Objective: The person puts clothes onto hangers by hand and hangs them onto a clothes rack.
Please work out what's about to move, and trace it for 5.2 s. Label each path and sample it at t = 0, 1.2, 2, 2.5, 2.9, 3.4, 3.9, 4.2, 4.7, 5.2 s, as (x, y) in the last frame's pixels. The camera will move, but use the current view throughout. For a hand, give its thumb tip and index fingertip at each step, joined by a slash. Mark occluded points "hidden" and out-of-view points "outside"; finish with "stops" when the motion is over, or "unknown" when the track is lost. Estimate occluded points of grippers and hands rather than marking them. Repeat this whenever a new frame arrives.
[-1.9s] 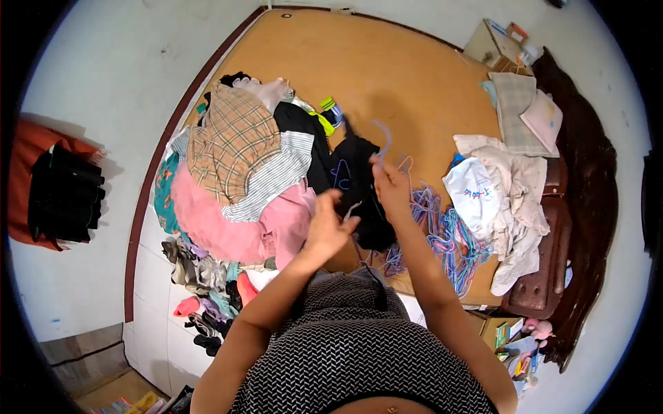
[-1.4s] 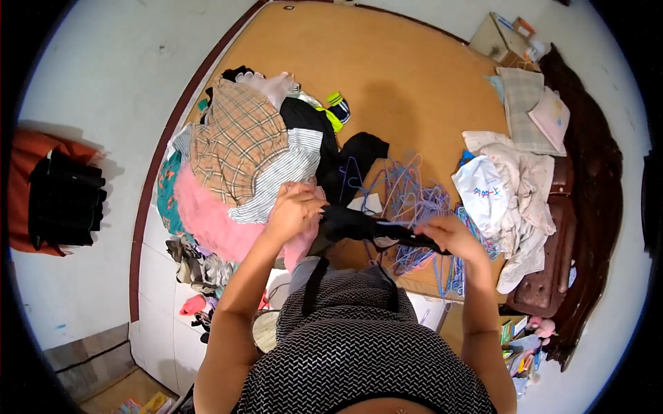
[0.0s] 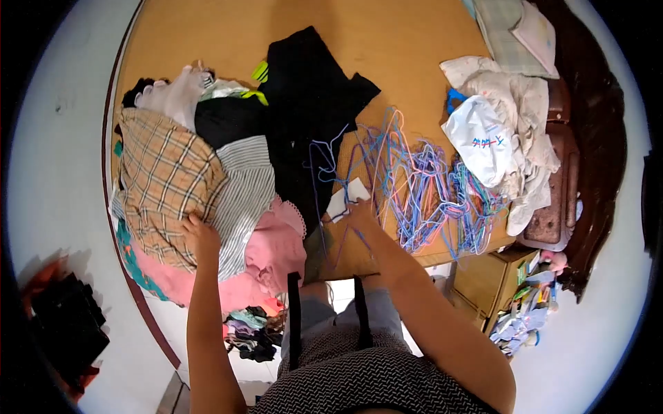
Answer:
beige plaid pants: (168, 184) (229, 270) (212, 259) (211, 277) (248, 239) (245, 233) (278, 290) (331, 341) (338, 3) (313, 71)
bright blue hanger: hidden (348, 251) (353, 261) (367, 291) (384, 294) (373, 261) (371, 288) (468, 358) hidden (317, 154)
left hand: (205, 227)/(192, 216) (315, 343)/(328, 314) (262, 303)/(262, 285) (326, 327)/(305, 310) (292, 332)/(276, 334) (286, 334)/(271, 330) (311, 359)/(266, 357) (271, 348)/(251, 334) (251, 293)/(244, 285) (260, 234)/(255, 225)
right hand: (344, 218)/(347, 206) (345, 291)/(327, 268) (393, 316)/(387, 290) (364, 320)/(353, 301) (446, 319)/(426, 287) (424, 254)/(404, 214) (366, 341)/(348, 323) (455, 401)/(436, 391) unknown

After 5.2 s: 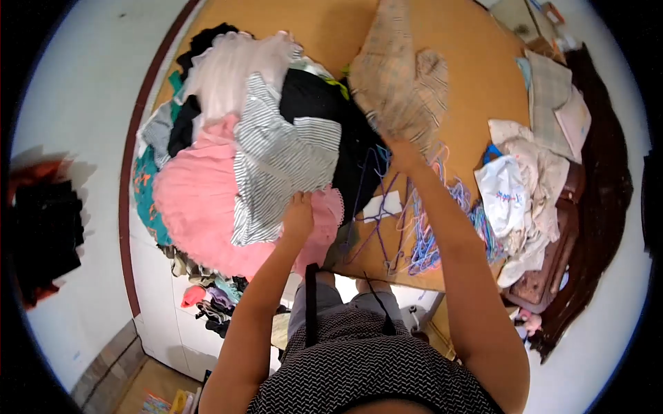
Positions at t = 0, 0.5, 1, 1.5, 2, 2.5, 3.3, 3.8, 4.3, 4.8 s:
beige plaid pants: (399, 88) (403, 108) stops
gray and white striped top: (278, 166) (292, 150) (362, 176) (403, 219) (490, 334) (462, 366) (416, 359) (359, 346) (349, 332) (422, 340)
bright blue hanger: (381, 157) (361, 159) stops
pale blue hanger: hidden hidden (422, 216) (466, 228) (450, 298) (486, 307) (441, 280) (473, 309) (406, 349) (436, 314)
left hand: (310, 208)/(309, 198) (307, 189)/(304, 182) (343, 217)/(346, 216) (384, 228)/(381, 220) (466, 306)/(462, 298) (450, 341)/(453, 334) (392, 344)/(384, 327) (336, 301)/(341, 302) (324, 284)/(322, 281) (399, 311)/(408, 308)
right hand: (390, 154)/(386, 134) (405, 227)/(406, 227) (423, 220)/(429, 224) (460, 251)/(463, 240) (446, 317)/(453, 309) (502, 276)/(491, 275) (450, 288)/(449, 283) (468, 331)/(468, 319) (430, 379)/(425, 361) (451, 319)/(438, 308)

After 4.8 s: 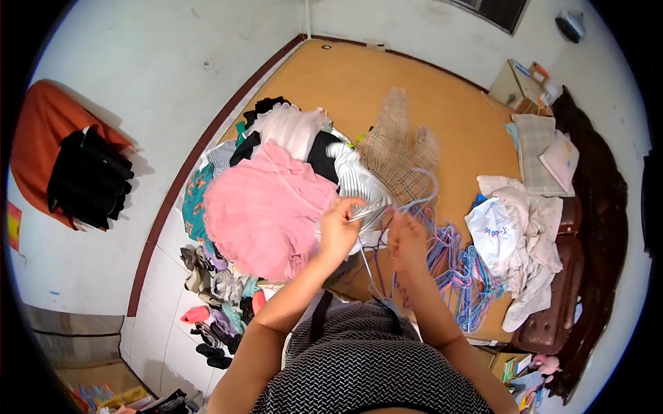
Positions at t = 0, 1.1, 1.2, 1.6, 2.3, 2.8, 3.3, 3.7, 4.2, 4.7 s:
beige plaid pants: (398, 153) (398, 153) (398, 153) (398, 153) (398, 153) (398, 153) (398, 153) (398, 153) (398, 153) (402, 130)
gray and white striped top: (357, 184) (407, 189) (414, 189) (425, 185) (377, 258) (380, 266) (412, 223) (418, 113) (395, 155) (417, 121)
lavender-blue hanger: (376, 204) (376, 204) (376, 204) (376, 204) (376, 204) (376, 204) (376, 204) (376, 204) (386, 176) (396, 147)
bright blue hanger: (364, 196) (364, 196) (364, 196) (364, 196) (364, 196) (364, 196) (364, 196) (364, 196) (369, 190) (397, 142)
pale blue hanger: (385, 219) (441, 194) (451, 192) (457, 185) (414, 230) (396, 247) (449, 182) (407, 128) (370, 189) (394, 143)
left hand: (359, 219)/(363, 208) (384, 256)/(387, 244) (375, 256)/(375, 243) (370, 251)/(368, 240) (324, 216)/(326, 207) (337, 232)/(342, 224) (326, 233)/(327, 221) (321, 235)/(322, 227) (325, 235)/(328, 228) (336, 235)/(336, 229)
right hand: (394, 215)/(385, 212) (444, 185)/(438, 198) (454, 186)/(448, 197) (463, 174)/(459, 190) (423, 237)/(420, 242) (402, 253)/(403, 256) (449, 177)/(454, 181) (410, 133)/(410, 127) (379, 198)/(381, 195) (405, 143)/(404, 142)

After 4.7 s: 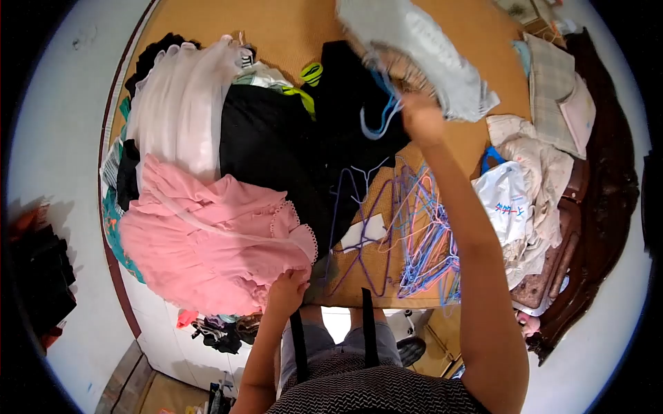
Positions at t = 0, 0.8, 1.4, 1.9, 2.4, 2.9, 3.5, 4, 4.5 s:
black garment: (347, 91) (348, 92) (274, 295) (279, 371) (284, 410) outside outside outside outside
beige plaid pants: (399, 70) outside outside outside outside outside outside outside hidden
gray and white striped top: (425, 50) (419, 109) outside outside outside outside outside outside outside
lavender-blue hanger: (385, 103) (466, 273) outside outside outside outside outside outside outside
bright blue hanger: (390, 101) (478, 268) outside outside outside outside outside outside outside
pale blue hanger: (383, 101) (490, 253) outside outside outside outside outside outside outside
left hand: (305, 284)/(303, 273) (308, 317)/(307, 304) outside outside outside outside outside outside outside
right hand: (406, 104)/(405, 100) (480, 253)/(485, 236) outside outside outside outside outside outside outside

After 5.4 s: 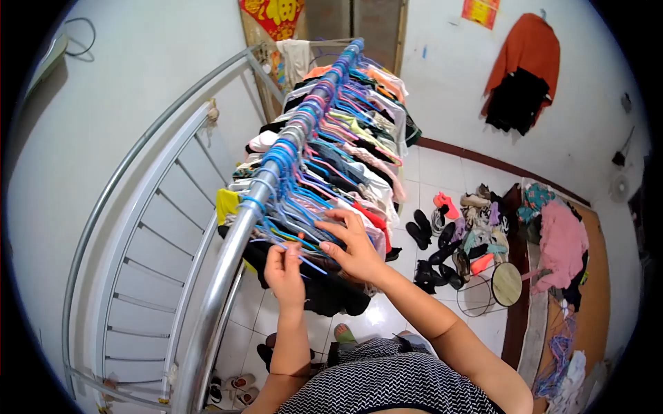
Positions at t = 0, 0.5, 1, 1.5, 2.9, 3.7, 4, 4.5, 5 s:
black garment: (316, 292) (245, 257) (245, 257) hidden hidden hidden hidden hidden hidden
pink dress: (559, 246) (559, 246) (559, 246) (559, 246) (559, 246) (559, 246) (559, 246) (559, 245) (578, 242)
lavender-blue hanger: (278, 240) (336, 262) hidden hidden hidden hidden hidden hidden hidden
pink hanger: hidden hidden hidden hidden (566, 324) (585, 314) (591, 318) (595, 313) (596, 292)
left hand: (292, 247)/(294, 248) (407, 282)/(394, 269) (549, 295)/(550, 282) (569, 275)/(571, 267) (581, 303)/(579, 298) (582, 294)/(581, 294) (578, 280)/(579, 280) (575, 269)/(575, 267) (595, 257)/(597, 256)
right hand: (324, 245)/(322, 227) (449, 285)/(444, 281) (548, 324)/(545, 321) (559, 313)/(556, 312) (563, 326)/(561, 327) (584, 317)/(583, 319) (590, 317)/(589, 319) (594, 311)/(593, 314) (598, 296)/(596, 298)

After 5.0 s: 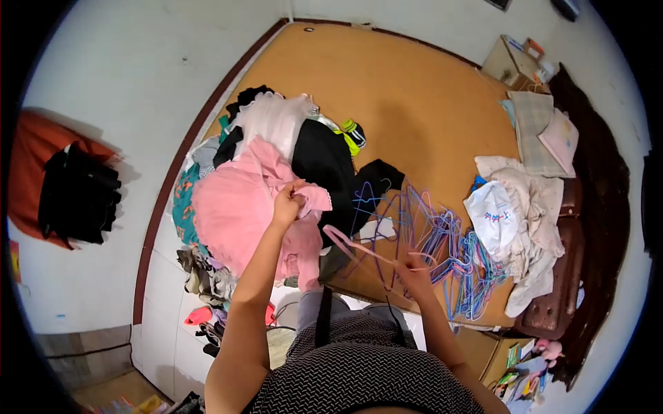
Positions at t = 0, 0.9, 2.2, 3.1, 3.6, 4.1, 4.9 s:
pink dress: (257, 212) (294, 248) (345, 252) (490, 82) (434, 139) stops
pale pink tulle dress: (271, 122) (271, 122) (271, 122) (271, 122) (261, 167) (259, 173) (314, 176)
pink hanger: (381, 261) (382, 254) (393, 234) (485, 55) (419, 181) (413, 185) hidden
blue plastic hanger: hidden hidden hidden hidden hidden (393, 202) (360, 172)
left hand: (302, 197)/(305, 181) (348, 236)/(352, 221) (354, 270)/(340, 258) (337, 274)/(330, 265) (281, 243)/(268, 235) (253, 221)/(256, 223) (304, 201)/(315, 196)
right hand: (395, 265)/(398, 261) (378, 247)/(370, 238) (386, 233)/(376, 235) (489, 57)/(484, 49) (419, 190)/(422, 185) (386, 209)/(390, 201) (378, 198)/(375, 193)

